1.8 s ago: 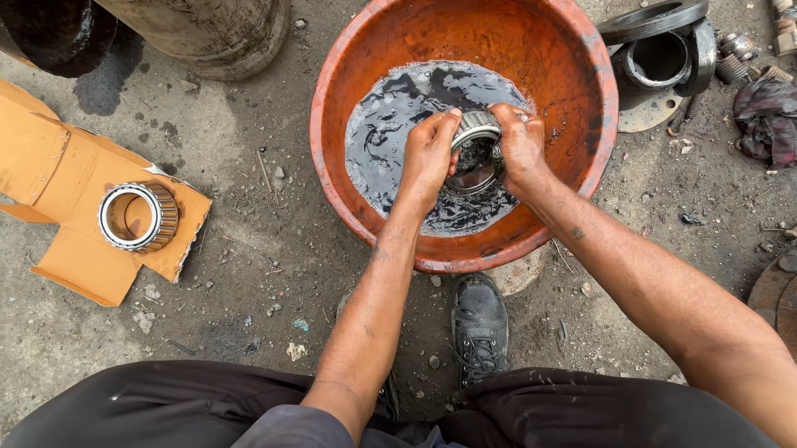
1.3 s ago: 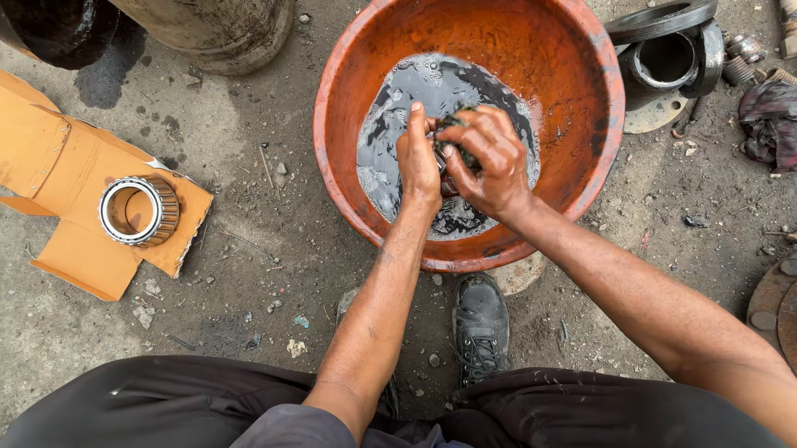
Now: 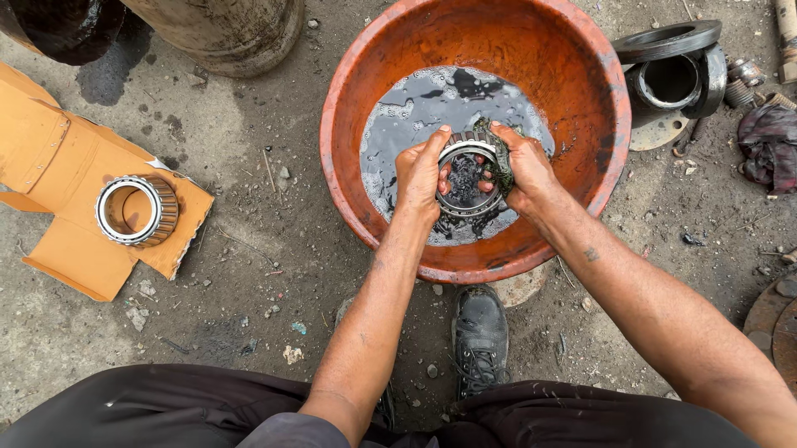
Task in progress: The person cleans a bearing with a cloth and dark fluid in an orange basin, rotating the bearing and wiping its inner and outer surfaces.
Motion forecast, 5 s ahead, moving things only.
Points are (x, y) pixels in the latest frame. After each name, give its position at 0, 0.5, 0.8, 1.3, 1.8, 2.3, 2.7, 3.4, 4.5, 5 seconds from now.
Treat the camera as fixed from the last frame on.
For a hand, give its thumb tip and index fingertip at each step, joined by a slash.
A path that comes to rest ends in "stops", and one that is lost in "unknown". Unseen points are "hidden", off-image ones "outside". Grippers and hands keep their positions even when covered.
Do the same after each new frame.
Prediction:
steel tapered roller bearing: (468, 174) (450, 159) (464, 162) (437, 164) (433, 167) (423, 161) (441, 158) (454, 162) (457, 166) (450, 169)
dark green cloth: (497, 159) (487, 165) (501, 174) (497, 147) (475, 146) (480, 160) (482, 165) (478, 163) hidden hidden
left hand: (447, 130)/(455, 146) (409, 129)/(425, 146) (421, 126)/(437, 150) (416, 123)/(419, 148) (441, 135)/(437, 148) (428, 130)/(425, 143) (426, 121)/(435, 132) (438, 124)/(446, 140) (440, 127)/(452, 148) (435, 132)/(448, 155)
right hand: (495, 123)/(486, 139) (494, 135)/(473, 147) (495, 134)/(481, 138) (514, 118)/(494, 118) (495, 166)/(484, 115) (491, 142)/(502, 133) (478, 143)/(471, 133) (470, 141)/(476, 125) (478, 140)/(478, 137) (456, 156)/(448, 151)

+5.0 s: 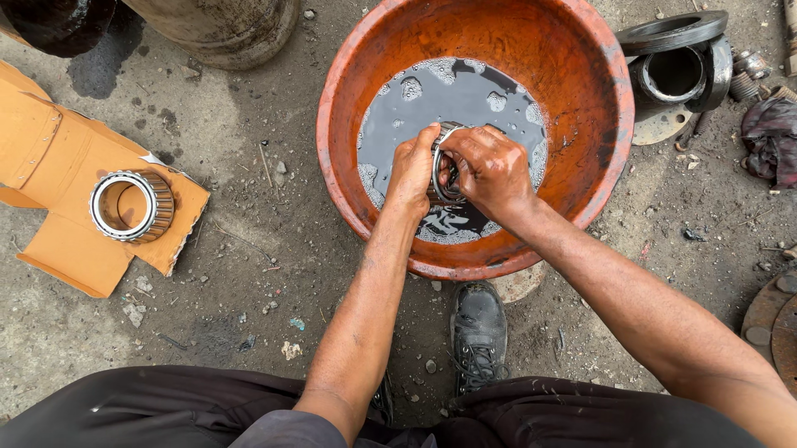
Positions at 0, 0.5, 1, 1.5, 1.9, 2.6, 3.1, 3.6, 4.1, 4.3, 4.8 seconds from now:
steel tapered roller bearing: (448, 163) (455, 164) (450, 164) (454, 159) (454, 157) (449, 161) (443, 152) (445, 148) stops
dark green cloth: hidden (484, 153) (483, 161) (483, 169) (483, 174) (477, 174) (493, 155) (493, 155) (471, 161) (461, 168) (459, 169)
left hand: (433, 124)/(446, 148) (434, 126)/(448, 145) (429, 130)/(445, 145) (436, 124)/(451, 140) (436, 124)/(452, 140) (429, 129)/(444, 141) (422, 122)/(436, 133) (428, 122)/(439, 139) (430, 127)/(437, 145) (430, 130)/(436, 152) (435, 136)/(441, 156)
right hand: (454, 149)/(446, 144) (469, 136)/(469, 131) (474, 138)/(476, 135) (476, 133)/(477, 128) (475, 132)/(477, 130) (479, 145)/(479, 147) (463, 184)/(462, 171) (457, 185)/(455, 180) (447, 166)/(444, 165) (454, 147)/(467, 151) (469, 128)/(482, 137)

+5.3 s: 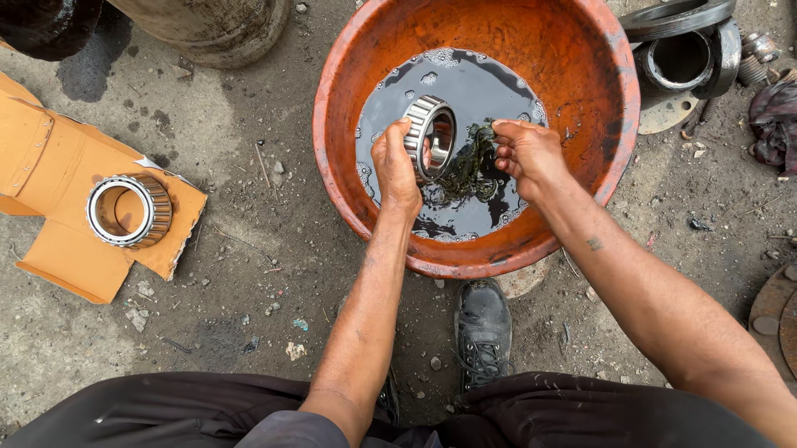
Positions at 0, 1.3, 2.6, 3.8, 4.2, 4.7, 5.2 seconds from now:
steel tapered roller bearing: (431, 138) hidden (448, 144) hidden (470, 155) (438, 132) (436, 139)
dark green cloth: (471, 167) (441, 128) (486, 160) (448, 118) (500, 124) (513, 144) (527, 161)
left hand: (404, 122)/(418, 134) (420, 135)/(434, 140) (419, 108)/(432, 133) (440, 149)/(450, 139) (472, 151)/(481, 140) (419, 120)/(438, 119) (403, 101)/(441, 115)
right hand: (495, 125)/(496, 124) (426, 148)/(434, 122) (486, 123)/(484, 128) (450, 140)/(453, 103) (494, 96)/(487, 111) (495, 135)/(513, 101) (418, 179)/(443, 95)

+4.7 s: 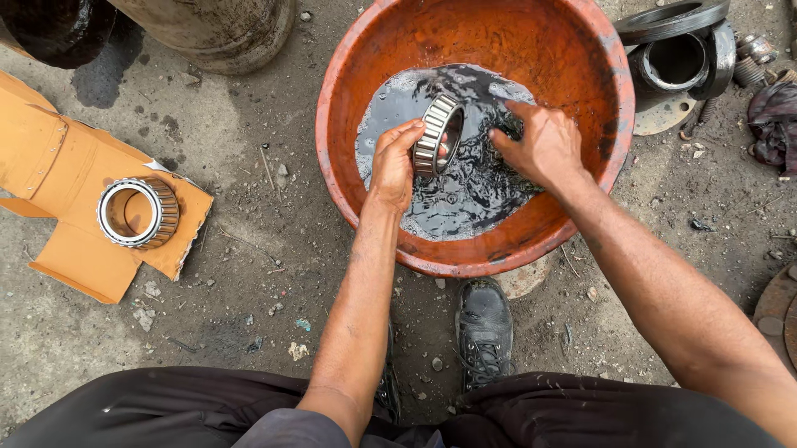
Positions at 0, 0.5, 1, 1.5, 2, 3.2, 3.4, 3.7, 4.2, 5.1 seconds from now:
steel tapered roller bearing: (438, 136) (437, 142) (438, 141) (436, 147) (427, 151) (433, 157) (436, 152) (436, 152) (429, 168) (471, 146)
dark green cloth: (513, 147) (525, 163) (525, 163) (525, 163) (525, 163) (525, 163) (525, 163) (516, 151) (479, 188) (501, 138)
left hand: (419, 123)/(439, 122) (404, 105)/(441, 118) (419, 99)/(457, 120) (409, 107)/(446, 127) (397, 93)/(439, 129) (416, 114)/(450, 136) (425, 120)/(452, 133) (422, 126)/(448, 133) (423, 156)/(437, 150) (444, 107)/(458, 127)
right hand: (495, 139)/(513, 105) (419, 181)/(443, 99) (461, 103)/(440, 139) (428, 133)/(441, 127) (417, 188)/(428, 119) (448, 122)/(442, 135) (456, 137)/(455, 158) (511, 196)/(489, 163) (484, 198)/(478, 172) (496, 103)/(477, 116)

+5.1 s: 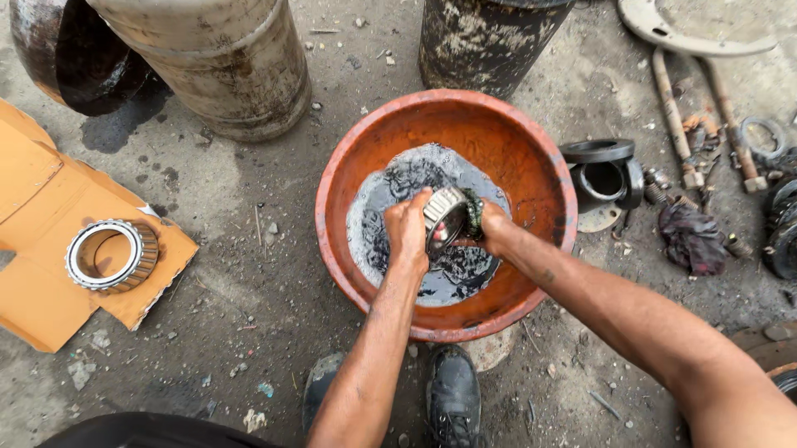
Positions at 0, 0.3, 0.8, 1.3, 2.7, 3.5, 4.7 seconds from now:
steel tapered roller bearing: (446, 220) (438, 209) (425, 212) (447, 205) (446, 204) (417, 228) (455, 224)
dark green cloth: (472, 215) (468, 199) (441, 211) (470, 214) (454, 239) (491, 215) (483, 201)
left hand: (426, 188)/(436, 204) (418, 179)/(428, 193) (410, 184)/(426, 195) (405, 175)/(423, 181) (424, 177)/(425, 191) (418, 214)/(411, 207) (403, 181)/(445, 197)
right hand: (463, 191)/(447, 200) (476, 176)/(452, 180) (445, 229)/(425, 184) (454, 210)/(452, 199) (443, 221)/(431, 234) (473, 253)/(457, 221) (480, 178)/(459, 193)

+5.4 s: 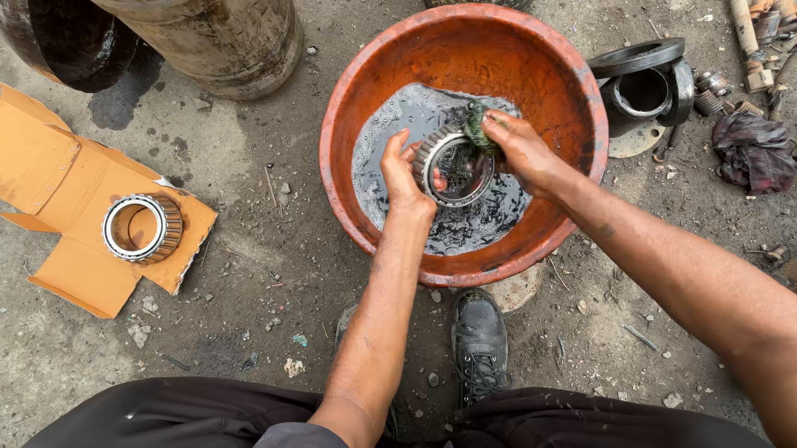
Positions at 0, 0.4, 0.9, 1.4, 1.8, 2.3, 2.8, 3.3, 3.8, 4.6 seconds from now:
steel tapered roller bearing: (453, 167) (428, 151) (447, 156) (413, 179) (408, 164) (413, 168) (418, 166) (417, 165) (416, 179) (417, 166)
dark green cloth: (479, 129) (484, 183) hidden hidden hidden hidden hidden hidden hidden (445, 219)
left hand: (402, 129)/(429, 145) (386, 123)/(408, 138) (431, 136)/(448, 142) (397, 121)/(432, 154) (392, 128)/(419, 150) (390, 126)/(423, 153) (399, 128)/(432, 152) (394, 129)/(426, 149) (388, 128)/(426, 152) (414, 150)/(431, 153)
right hand: (471, 121)/(461, 121) (492, 159)/(478, 161) (442, 141)/(447, 129) (415, 206)/(403, 158) (435, 141)/(416, 170) (403, 191)/(422, 130) (406, 181)/(424, 131) (416, 137)/(408, 153) (426, 213)/(401, 177) (457, 236)/(444, 204)

